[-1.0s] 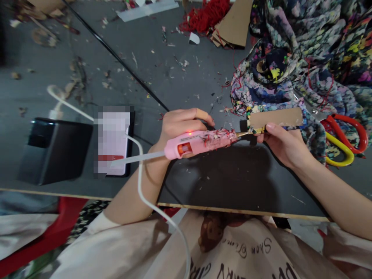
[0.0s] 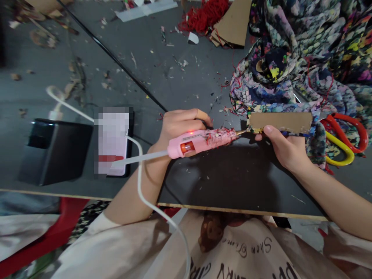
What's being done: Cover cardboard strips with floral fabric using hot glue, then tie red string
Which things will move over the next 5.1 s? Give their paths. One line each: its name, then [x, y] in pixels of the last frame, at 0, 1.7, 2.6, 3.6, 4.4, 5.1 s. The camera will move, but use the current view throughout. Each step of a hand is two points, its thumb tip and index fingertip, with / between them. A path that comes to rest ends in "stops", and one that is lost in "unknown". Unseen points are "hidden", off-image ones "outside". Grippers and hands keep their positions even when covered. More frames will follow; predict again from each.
pink hot glue gun: [201, 141] [197, 144] [197, 145] [192, 146] [194, 145] [195, 144]
cardboard strip with floral fabric: [280, 122] [280, 121] [276, 122] [272, 121] [271, 122] [270, 124]
left hand: [210, 130]/[204, 138] [211, 135]/[205, 137] [211, 136]/[204, 137] [209, 137]/[204, 142] stops
right hand: [263, 125]/[258, 138] [264, 125]/[259, 136] [262, 127]/[257, 140] [262, 125]/[262, 127] [260, 127]/[259, 127] [259, 130]/[258, 129]

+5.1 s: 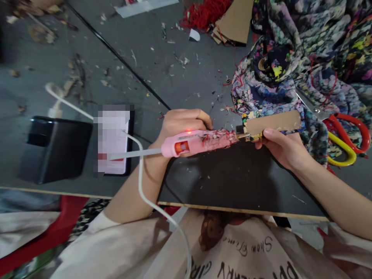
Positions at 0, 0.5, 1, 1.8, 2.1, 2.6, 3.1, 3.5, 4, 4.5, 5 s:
pink hot glue gun: [196, 143] [197, 141] [197, 139] [189, 137] [198, 142] [200, 140] [200, 139] [199, 139] [198, 137] [196, 138] [192, 138]
left hand: [209, 138]/[204, 141] [210, 137]/[202, 139] [211, 134]/[201, 137] [205, 137]/[204, 131] [212, 138]/[208, 138] [212, 128]/[207, 137] [213, 129]/[206, 137] [212, 131]/[206, 136] [212, 131]/[206, 136] [211, 134]/[205, 136] [212, 142]/[205, 135]
right hand: [261, 130]/[260, 129] [258, 131]/[259, 132] [257, 132]/[257, 135] [262, 127]/[263, 129] [263, 124]/[260, 132] [262, 126]/[261, 135] [260, 127]/[260, 138] [260, 129]/[258, 136] [258, 131]/[258, 142] [257, 132]/[258, 142] [258, 134]/[255, 148]

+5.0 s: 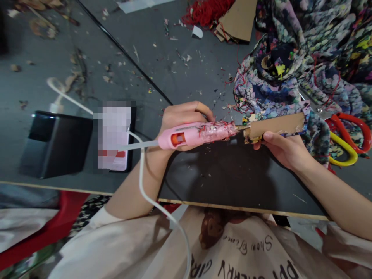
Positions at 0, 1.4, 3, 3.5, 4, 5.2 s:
pink hot glue gun: [194, 135] [202, 139] hidden hidden hidden [198, 137]
cardboard strip with floral fabric: [275, 126] [275, 121] [272, 124] [265, 116] [264, 110] [258, 113]
left hand: [214, 139]/[206, 133] [215, 128]/[210, 134] unknown
right hand: [260, 132]/[257, 146] [262, 127]/[259, 138] [260, 132]/[259, 130] [267, 118]/[263, 118] [265, 120]/[266, 112] [264, 124]/[263, 115]

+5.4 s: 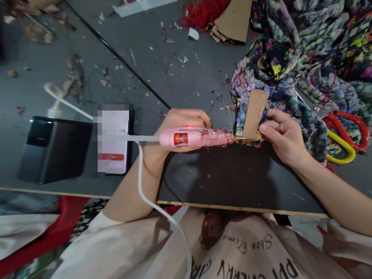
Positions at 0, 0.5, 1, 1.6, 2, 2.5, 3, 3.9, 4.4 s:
pink hot glue gun: [195, 138] [195, 137] [194, 135] [193, 133] [193, 132] [197, 136] [192, 129] [197, 138] [189, 128]
cardboard strip with floral fabric: [253, 115] [253, 117] [252, 120] [250, 124] [251, 122] [253, 119] [249, 127] [252, 121] [248, 131]
left hand: [210, 147]/[200, 142] [209, 147]/[199, 142] [209, 144]/[199, 140] [208, 142]/[198, 137] [209, 141]/[204, 135] [210, 142]/[207, 138] [208, 137]/[204, 130] [210, 140]/[206, 139] [208, 136]/[203, 129]
right hand: [259, 125]/[257, 115] [257, 128]/[257, 119] [257, 130]/[257, 123] [255, 133]/[254, 124] [255, 131]/[257, 123] [257, 130]/[260, 123] [252, 137]/[253, 127] [257, 132]/[259, 124] [253, 140]/[253, 130]

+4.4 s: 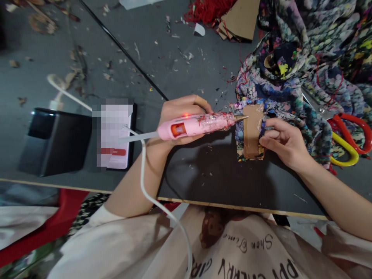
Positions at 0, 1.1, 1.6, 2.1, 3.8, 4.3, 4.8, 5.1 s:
pink hot glue gun: [194, 126] [196, 129] [191, 122] [185, 123] hidden [199, 135] [199, 132] [203, 138]
cardboard strip with floral fabric: [252, 131] [254, 127] [252, 130] [251, 130] [251, 130] [254, 125] [255, 125] [263, 113]
left hand: [212, 135]/[207, 127] [212, 138]/[204, 133] [208, 131]/[199, 126] [205, 131]/[199, 126] unknown
right hand: [257, 140]/[257, 130] [260, 135]/[258, 125] [256, 140]/[257, 128] [255, 139]/[258, 128] [256, 141]/[256, 129] [257, 135]/[258, 125] [257, 135]/[259, 126] [266, 126]/[270, 116]

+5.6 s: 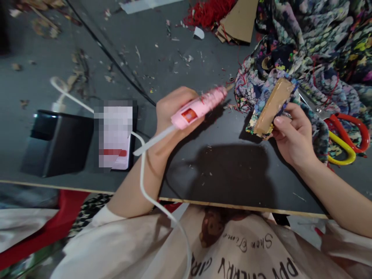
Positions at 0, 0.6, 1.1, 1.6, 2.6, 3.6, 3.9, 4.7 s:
pink hot glue gun: [199, 109] [193, 93] stops
cardboard strip with floral fabric: [273, 107] [249, 136] [248, 136] [251, 136] [249, 134] [260, 121] [265, 119] [267, 119]
left hand: [207, 114]/[202, 111] [213, 100]/[220, 107] [233, 120]/[229, 127] [240, 110]/[234, 110] [249, 115]/[236, 131] [255, 131]/[242, 141] [253, 129]/[243, 142] [254, 137]/[239, 145]
right hand: [273, 117]/[278, 110] [255, 143]/[256, 136] [256, 142]/[254, 140] [255, 142]/[253, 138] [248, 141]/[252, 136] [261, 131]/[267, 127] [263, 127]/[271, 123] [266, 127]/[277, 125]

